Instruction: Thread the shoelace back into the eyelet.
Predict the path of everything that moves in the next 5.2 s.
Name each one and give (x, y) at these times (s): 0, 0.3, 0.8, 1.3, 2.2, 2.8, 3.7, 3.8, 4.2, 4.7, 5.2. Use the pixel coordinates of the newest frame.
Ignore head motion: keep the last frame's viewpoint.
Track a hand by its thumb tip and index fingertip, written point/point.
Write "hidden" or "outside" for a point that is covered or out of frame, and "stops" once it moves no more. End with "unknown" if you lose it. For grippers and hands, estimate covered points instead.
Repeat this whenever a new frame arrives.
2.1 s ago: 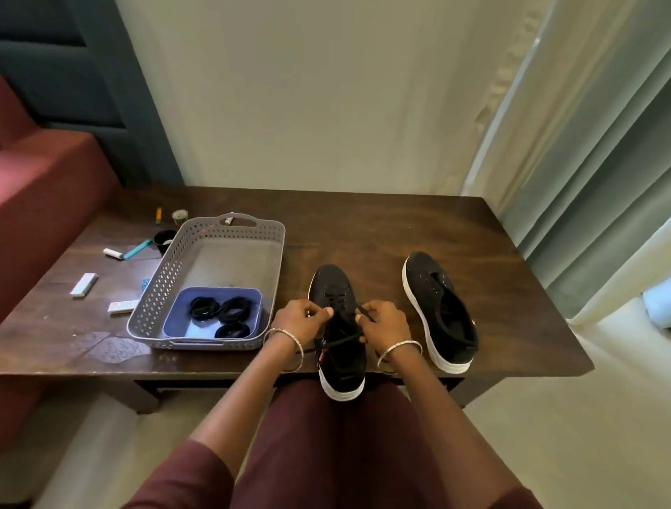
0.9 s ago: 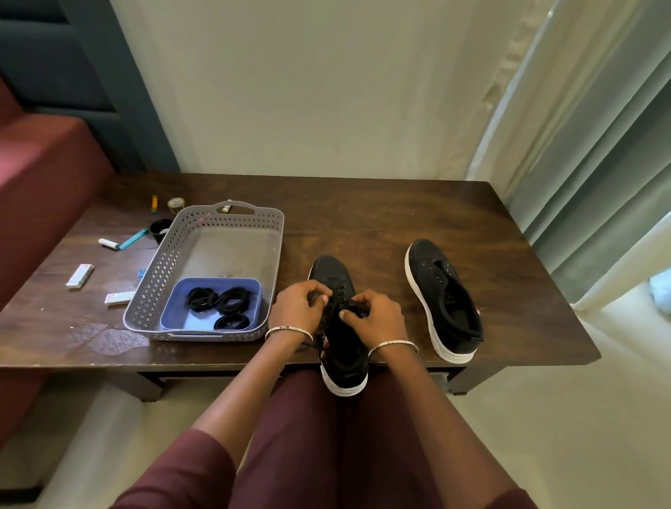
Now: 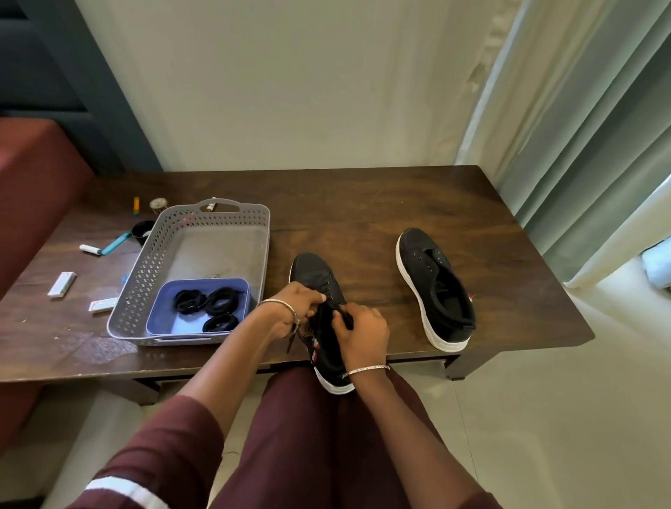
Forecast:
black sneaker with white sole: (324, 322) (314, 323) (295, 323) (282, 328) (266, 384) hidden hidden hidden hidden hidden hidden
black shoelace: (326, 299) (322, 303) (320, 306) (321, 306) (320, 308) (319, 297) (321, 243) (318, 230) (311, 188) (307, 156) (318, 144)
left hand: (322, 298)/(317, 307) (319, 299)/(321, 305) (312, 308)/(313, 314) (324, 317)/(313, 309) (308, 302)/(305, 323) (311, 268)/(311, 290) (319, 106)/(339, 135) (312, 63)/(340, 101) outside outside outside
right hand: (337, 316)/(341, 316) (336, 306)/(340, 313) (334, 308)/(332, 301) (343, 300)/(345, 293) (335, 309)/(338, 309) (329, 287)/(347, 307) (354, 132)/(356, 161) (363, 94)/(362, 129) outside outside outside

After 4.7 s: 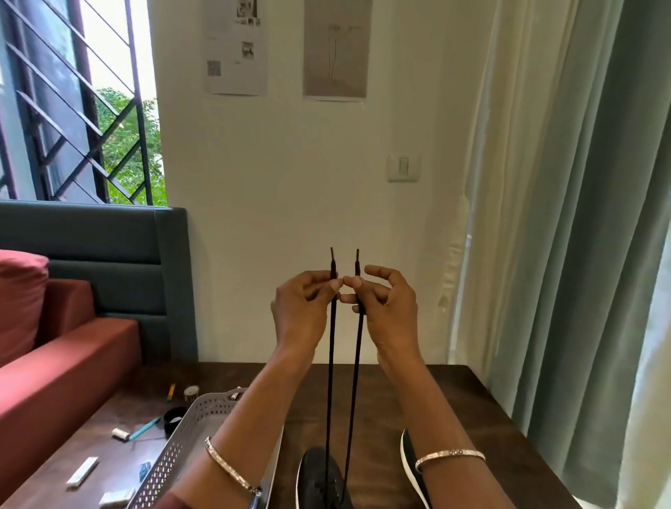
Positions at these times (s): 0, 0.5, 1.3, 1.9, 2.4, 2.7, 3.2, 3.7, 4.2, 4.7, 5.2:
black shoelace: (331, 367) (337, 362) (332, 368) (335, 369) (329, 366) (325, 367) (332, 353) (337, 366) (333, 386) (330, 483) (331, 479)
left hand: (339, 279)/(335, 272) (346, 276)/(344, 273) (341, 289)/(344, 287) (348, 286)/(346, 286) (339, 288)/(339, 287) (317, 289)/(327, 288) (338, 280)/(339, 285) (315, 317)/(317, 324) (314, 343)/(335, 359) (290, 461)/(284, 438) (325, 425)/(319, 452)
right hand: (354, 277)/(364, 269) (351, 279)/(351, 276) (356, 290)/(363, 283) (350, 282)/(343, 283) (350, 271)/(346, 278) (344, 288)/(344, 289) (340, 290)/(334, 302) (383, 304)/(388, 320) (342, 360)/(338, 378) (408, 421)/(419, 430) (345, 431)/(330, 453)

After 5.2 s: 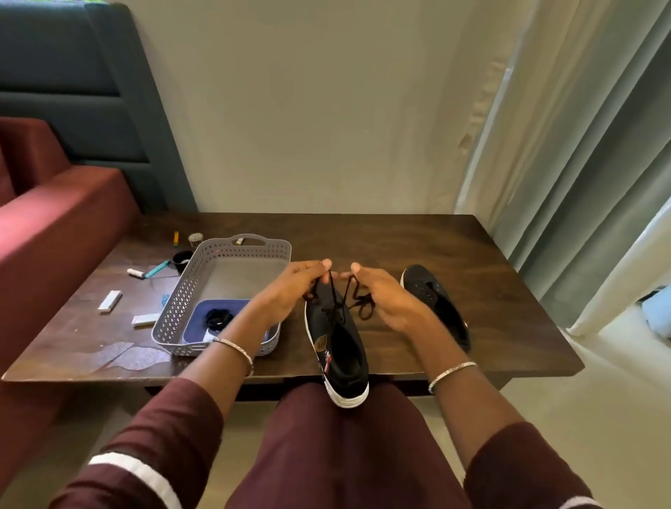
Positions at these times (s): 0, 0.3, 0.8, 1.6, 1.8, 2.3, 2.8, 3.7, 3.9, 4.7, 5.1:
black shoelace: (338, 305) (337, 314) (333, 322) (339, 327) (343, 324) (344, 326) (346, 319) (351, 308) stops
left hand: (331, 260)/(325, 283) (303, 277)/(298, 290) (320, 326)/(321, 324) (326, 324)/(327, 329) (329, 322)/(332, 326) (326, 322)/(328, 329) (337, 302)/(336, 317) (346, 307)/(349, 300) (348, 305)/(345, 300) (352, 306)/(348, 304) (344, 315)/(352, 305)
right hand: (352, 266)/(336, 285) (384, 283)/(380, 295) (344, 328)/(351, 328) (365, 329)/(363, 335) (369, 328)/(365, 333) (369, 329)/(364, 332) (359, 310)/(359, 327) (358, 305)/(354, 299) (355, 306)/(361, 304) (359, 300)/(352, 310) (355, 298)/(352, 311)

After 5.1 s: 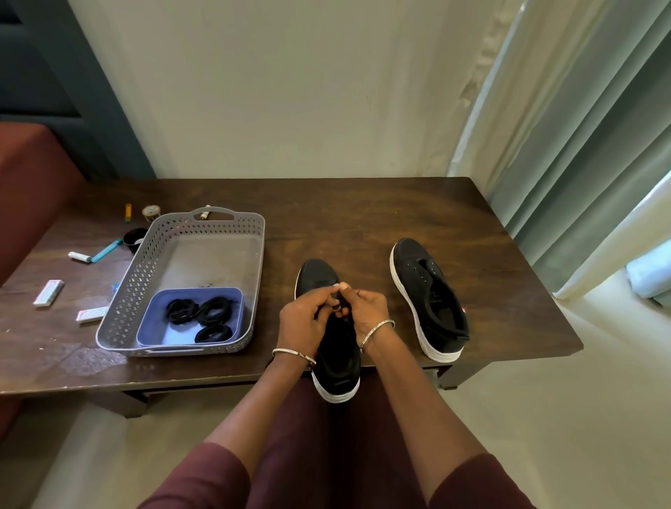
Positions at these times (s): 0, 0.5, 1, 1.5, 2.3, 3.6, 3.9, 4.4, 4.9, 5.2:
black sneaker with white sole: (332, 331) (332, 331) (332, 331) (332, 331) (332, 331) (327, 325) (318, 306) (310, 301) (316, 302) (316, 302)
black shoelace: (338, 302) (338, 303) (330, 303) (328, 308) (331, 315) (333, 315) (323, 295) (320, 289) stops
left hand: (326, 307)/(336, 296) (328, 301)/(326, 298) (327, 293)/(323, 293) (305, 299)/(306, 299) (308, 300)/(304, 299) (324, 316)/(316, 310) (310, 290)/(306, 291) (247, 309)/(248, 310) (198, 334)/(188, 331) (190, 332)/(188, 331)
right hand: (339, 285)/(336, 302) (339, 292)/(340, 294) (328, 316)/(339, 302) (362, 309)/(359, 310) (356, 305)/(359, 307) (347, 333)/(353, 315) (334, 309)/(341, 294) (311, 305)/(312, 292) (249, 330)/(246, 332) (250, 330)/(246, 332)

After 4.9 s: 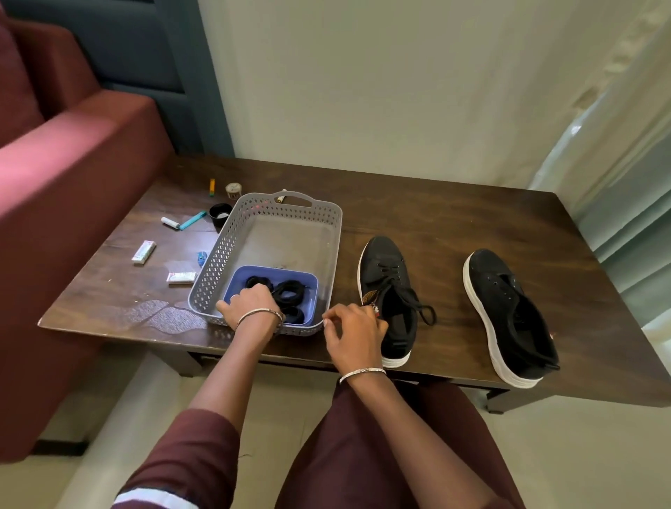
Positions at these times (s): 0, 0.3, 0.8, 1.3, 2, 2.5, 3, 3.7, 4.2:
black sneaker with white sole: (510, 318) (510, 318) (510, 318) (510, 318) (510, 318) (510, 318) (510, 318) (489, 319) (454, 327)
black shoelace: (291, 315) (290, 314) (350, 307) (466, 354) (498, 341) (509, 371) (566, 386) (496, 314) (468, 322)
left hand: (274, 313)/(265, 308) (267, 310)/(266, 308) (340, 307)/(333, 307) (456, 351)/(452, 344) (419, 316)/(424, 327) (492, 272)/(509, 288) (471, 309)/(453, 314) (383, 338)/(396, 326) (416, 329)/(418, 324)
right hand: (328, 318)/(323, 319) (328, 318)/(323, 319) (357, 303)/(358, 294) (472, 344)/(468, 334) (519, 373)/(519, 352) (515, 362)/(515, 315) (562, 313)/(548, 320) (477, 340)/(469, 324) (462, 341)/(452, 335)

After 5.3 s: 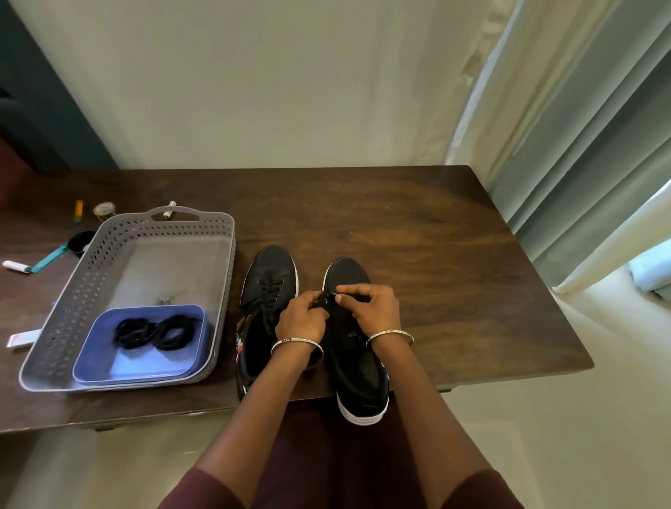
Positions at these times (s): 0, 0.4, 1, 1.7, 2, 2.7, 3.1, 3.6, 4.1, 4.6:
left hand: (323, 313)/(325, 292) (323, 316)/(326, 293) (325, 316)/(327, 293) (317, 295)/(325, 291) (321, 297)/(325, 294) (330, 302)/(327, 294) (322, 309)/(324, 297) (321, 308)/(323, 294) (321, 305)/(323, 293) (314, 298)/(323, 298)

